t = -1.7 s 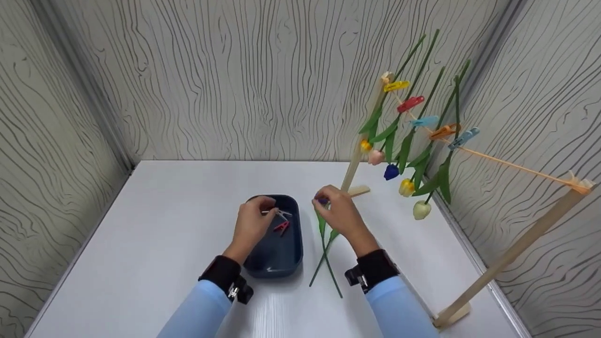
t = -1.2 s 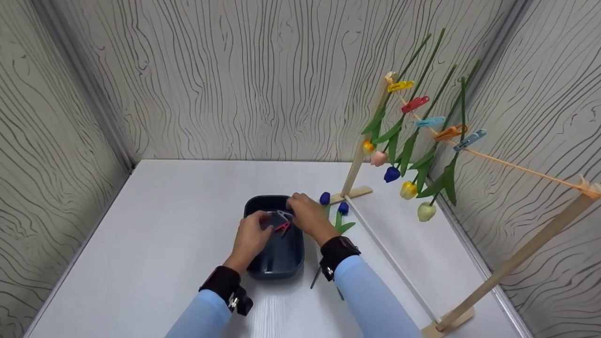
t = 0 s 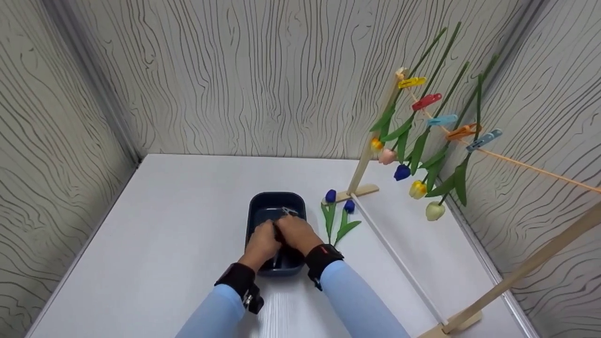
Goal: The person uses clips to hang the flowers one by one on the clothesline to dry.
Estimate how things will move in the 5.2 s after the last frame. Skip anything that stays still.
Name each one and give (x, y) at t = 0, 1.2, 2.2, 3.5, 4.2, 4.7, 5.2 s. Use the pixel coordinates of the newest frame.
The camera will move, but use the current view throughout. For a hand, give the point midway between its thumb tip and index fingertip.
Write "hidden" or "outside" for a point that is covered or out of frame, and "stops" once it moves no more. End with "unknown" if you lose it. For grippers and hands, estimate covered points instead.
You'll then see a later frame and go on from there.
red clothespin: hidden (290, 224) (304, 211) (327, 208) (338, 216) (353, 207) (368, 204)
blue artificial tulip: (339, 235) (339, 235) (339, 235) (339, 235) (342, 242) (349, 220) (366, 230)
left hand: (284, 243) (299, 229) (311, 228) (323, 245) (333, 271) (338, 238) (358, 216)
right hand: (288, 239) (306, 226) (309, 219) (334, 206) (346, 213) (361, 205) (379, 201)

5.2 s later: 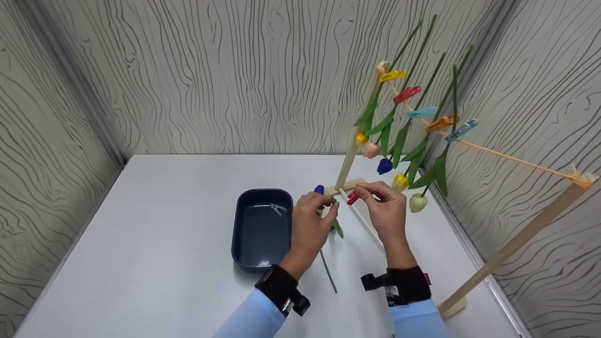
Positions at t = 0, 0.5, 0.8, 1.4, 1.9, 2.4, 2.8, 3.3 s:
red clothespin: (353, 197) (361, 194) (368, 187) (420, 151) (471, 136) (492, 138) (488, 138) hidden
blue artificial tulip: (334, 219) (335, 209) (344, 193) (372, 205) (425, 185) (452, 175) (460, 168) hidden
left hand: (343, 209) (347, 215) (355, 202) (395, 192) (441, 183) (470, 169) (476, 162) unknown
right hand: (364, 194) (372, 193) (381, 185) (440, 148) (500, 126) (517, 126) (510, 128) unknown

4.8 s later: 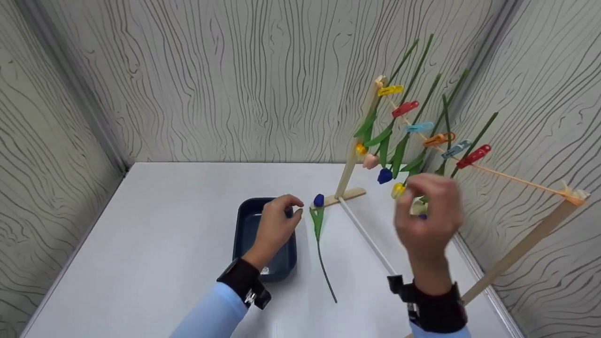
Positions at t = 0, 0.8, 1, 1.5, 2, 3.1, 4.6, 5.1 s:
gray clothespin: hidden hidden hidden (284, 221) (304, 223) (346, 226) (392, 208) (484, 173)
blue artificial tulip: (318, 243) (318, 243) (318, 243) (318, 243) (318, 243) (319, 247) (348, 232) (398, 219)
left hand: (311, 216) (287, 227) (284, 231) (292, 231) (310, 231) (325, 245) (353, 238) (418, 217)
right hand: (417, 188) (324, 234) (326, 238) (321, 242) (312, 227) (348, 225) (401, 207) (510, 168)

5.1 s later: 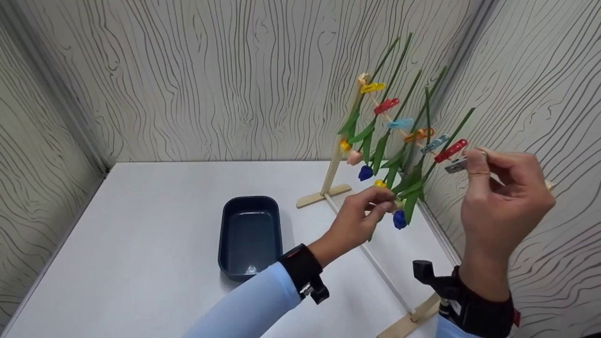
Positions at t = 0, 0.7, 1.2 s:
gray clothespin: (457, 164) (484, 156) hidden
blue artificial tulip: (381, 213) (456, 183) hidden
left hand: (400, 210) (458, 198) unknown
right hand: (484, 160) (506, 146) unknown

